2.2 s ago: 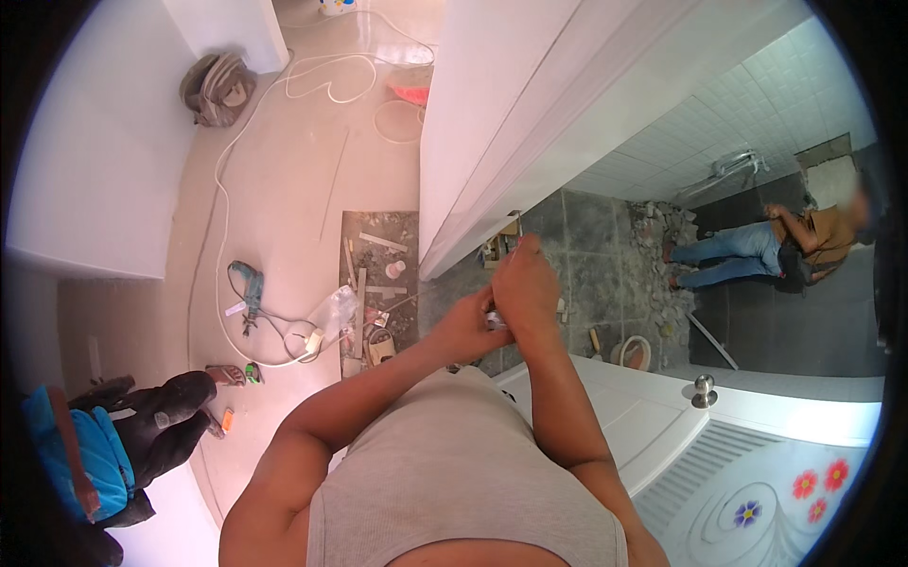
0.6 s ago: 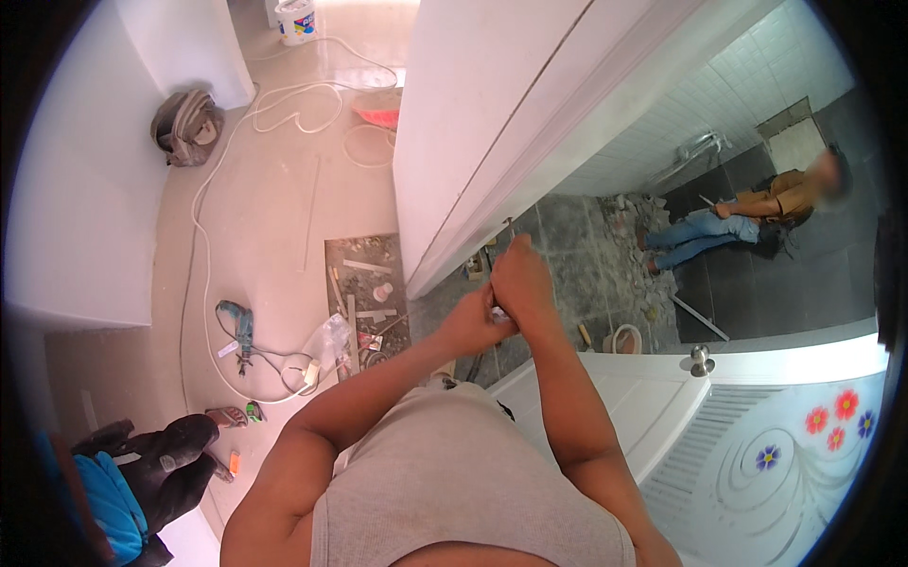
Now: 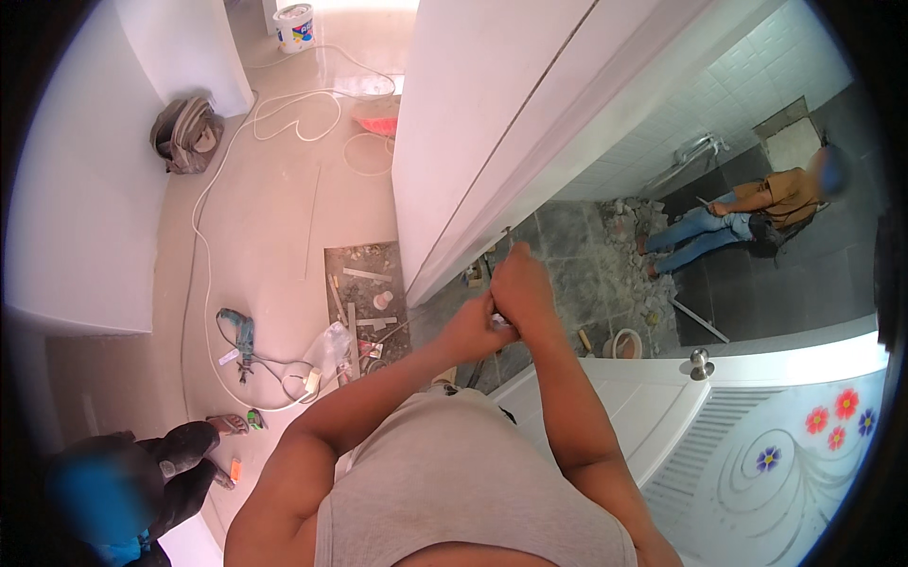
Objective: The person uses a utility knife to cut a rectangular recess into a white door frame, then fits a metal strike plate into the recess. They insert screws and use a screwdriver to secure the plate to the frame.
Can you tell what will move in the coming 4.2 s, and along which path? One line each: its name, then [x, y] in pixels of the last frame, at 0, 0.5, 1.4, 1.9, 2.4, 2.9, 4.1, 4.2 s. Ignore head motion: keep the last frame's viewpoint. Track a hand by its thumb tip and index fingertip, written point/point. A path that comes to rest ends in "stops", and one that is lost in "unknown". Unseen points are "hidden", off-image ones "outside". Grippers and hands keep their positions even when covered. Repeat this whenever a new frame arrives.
red utility knife: [511, 242] [510, 243] [506, 245] [503, 242] [495, 246] [490, 240] [495, 265] [495, 265]
small white strike plate insert: [499, 320] [498, 320] [496, 320] [493, 318] [493, 318] [490, 311] [480, 302] [480, 302]
left hand: [521, 334]/[512, 297] [521, 332]/[513, 297] [518, 334]/[510, 298] [514, 331]/[507, 299] [515, 329]/[502, 296] [512, 323]/[500, 298] [507, 298]/[475, 251] [508, 297]/[476, 251]
right hand: [503, 261]/[515, 263] [503, 260]/[516, 259] [499, 263]/[511, 259] [494, 261]/[509, 260] [492, 259]/[504, 256] [487, 255]/[492, 250] [493, 275]/[504, 270] [493, 275]/[504, 271]

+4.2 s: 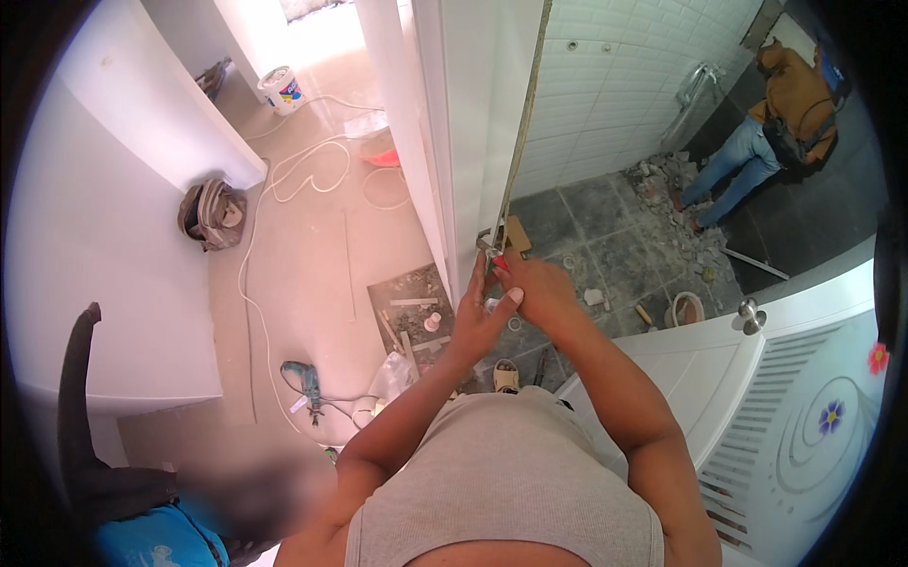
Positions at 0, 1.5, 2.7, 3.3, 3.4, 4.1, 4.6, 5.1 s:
red utility knife: [501, 264] [498, 258] [512, 257] [505, 272] [506, 277] [498, 295] [489, 248] [491, 247]
small white strike plate insert: [492, 303] [489, 291] [488, 293] [480, 295] [479, 295] [471, 296] [460, 241] [466, 239]
left hand: [516, 293]/[480, 255] [514, 276]/[481, 247] [512, 276]/[494, 241] [488, 269]/[490, 267] [478, 277]/[482, 277] [465, 272]/[472, 285] [449, 264]/[408, 245] [463, 250]/[423, 218]
right hand: [500, 274]/[513, 267] [505, 274]/[512, 267] [506, 266]/[516, 263] [490, 267]/[497, 267] [489, 264]/[493, 272] [475, 296]/[480, 295] [469, 244]/[474, 245] [474, 237]/[480, 240]

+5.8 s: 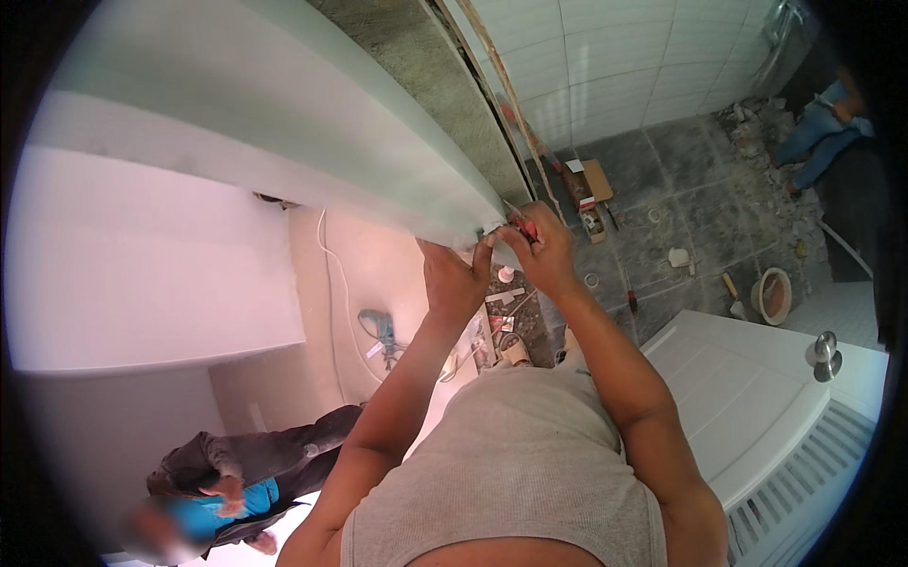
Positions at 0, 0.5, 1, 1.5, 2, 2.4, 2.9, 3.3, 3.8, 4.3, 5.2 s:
red utility knife: [529, 230] [523, 231] [518, 241] [516, 233] [572, 306] [572, 316] [580, 277] [586, 273] [585, 272] [580, 254] [532, 227]
small white strike plate insert: [491, 230] [482, 244] [474, 254] [470, 249] [474, 238] [467, 219] [483, 198] [490, 186] [414, 251] [430, 214] [473, 208]
left hand: [487, 239]/[441, 210] [478, 254]/[457, 230] [472, 261]/[453, 239] [470, 253]/[445, 230] [473, 242]/[452, 222] [454, 227]/[403, 203] [478, 202]/[469, 194] [487, 189]/[478, 185] [417, 261]/[406, 246] [438, 219]/[422, 210] [498, 209]/[450, 174]
right hand: [499, 231]/[515, 219] [491, 248]/[505, 220] [484, 252]/[501, 230] [481, 247]/[499, 219] [569, 278]/[574, 282] [573, 297]/[575, 299] [580, 262]/[580, 264] [583, 260]/[583, 260] [582, 262]/[582, 262] [580, 252]/[588, 220] [509, 231]/[513, 190]

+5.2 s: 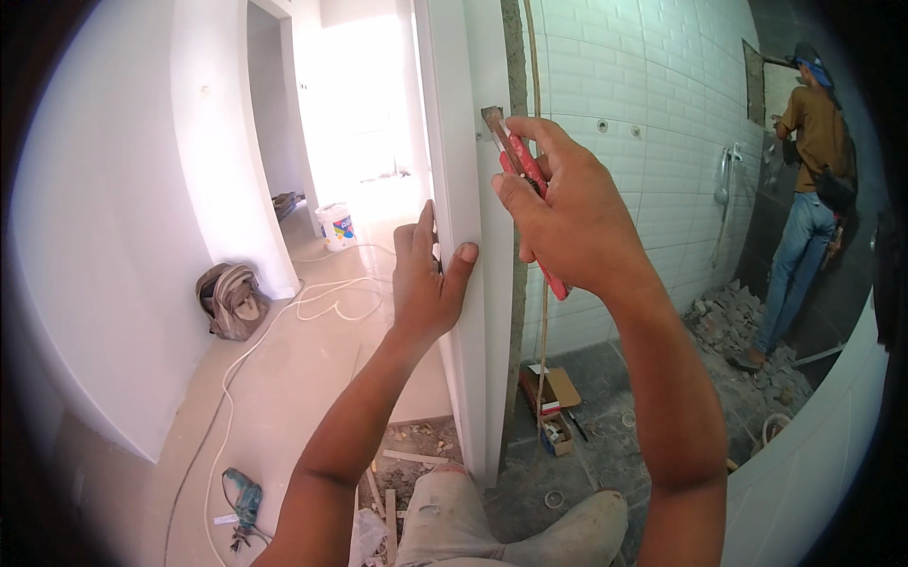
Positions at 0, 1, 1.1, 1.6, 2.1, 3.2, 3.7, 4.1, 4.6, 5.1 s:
red utility knife: [532, 198] [546, 203] [546, 206] [519, 200] [554, 196] [519, 227] [531, 201] [542, 212] [551, 172] [549, 199]
left hand: [474, 248]/[424, 204] [475, 244]/[429, 204] [474, 242]/[429, 204] [467, 239]/[429, 201] [468, 241]/[428, 203] [447, 243]/[432, 202] [462, 247]/[426, 210] [472, 248]/[433, 209] stops
right hand: [504, 174]/[514, 131] [504, 166]/[515, 134] [503, 170]/[514, 135] [505, 197]/[510, 160] [518, 192]/[517, 166] [510, 166]/[486, 166] [504, 141]/[504, 166] [522, 150]/[515, 176] [523, 122]/[522, 158] [527, 139]/[520, 170]

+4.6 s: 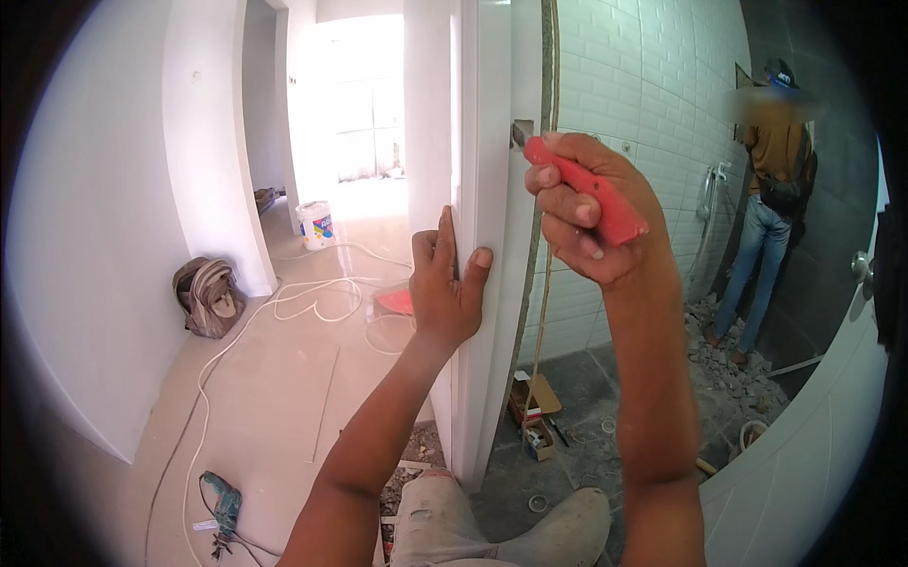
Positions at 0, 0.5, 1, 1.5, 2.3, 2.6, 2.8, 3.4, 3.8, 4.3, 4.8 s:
red utility knife: [582, 184] [577, 210] [606, 196] [627, 153] [667, 164] [630, 147] [625, 141] [612, 128] [574, 111] hidden hidden
right hand: [558, 134]/[556, 169] [560, 151]/[552, 180] [580, 148]/[577, 179] [586, 109]/[586, 145] [624, 124]/[630, 171] [585, 112]/[597, 150] [579, 102]/[590, 145] [561, 100]/[580, 135] [525, 105]/[556, 105] [510, 84]/[542, 92] [557, 80]/[567, 109]

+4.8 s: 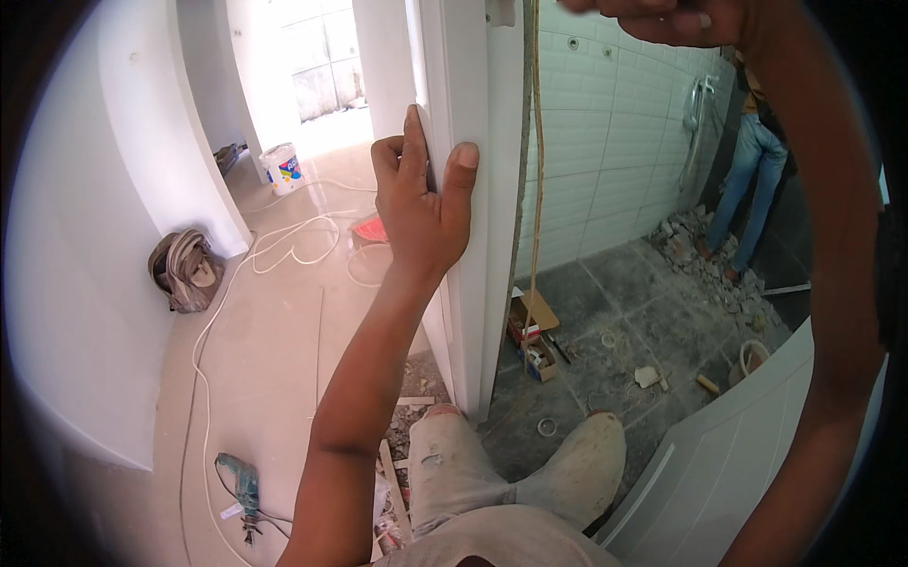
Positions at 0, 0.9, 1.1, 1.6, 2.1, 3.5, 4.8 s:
red utility knife: hidden [553, 437] [532, 454] [623, 268] [545, 30] [529, 24] [543, 29]
left hand: [470, 151]/[410, 113] [458, 75]/[453, 26] [449, 60]/[450, 27] [464, 152]/[381, 99] [486, 168]/[406, 128] [489, 167]/[413, 122] [497, 171]/[422, 121]
right hand: outside [542, 412]/[542, 406] [522, 438]/[521, 434] [613, 268]/[614, 258] [567, 38]/[589, 41] [559, 23]/[569, 22] [568, 35]/[588, 38]

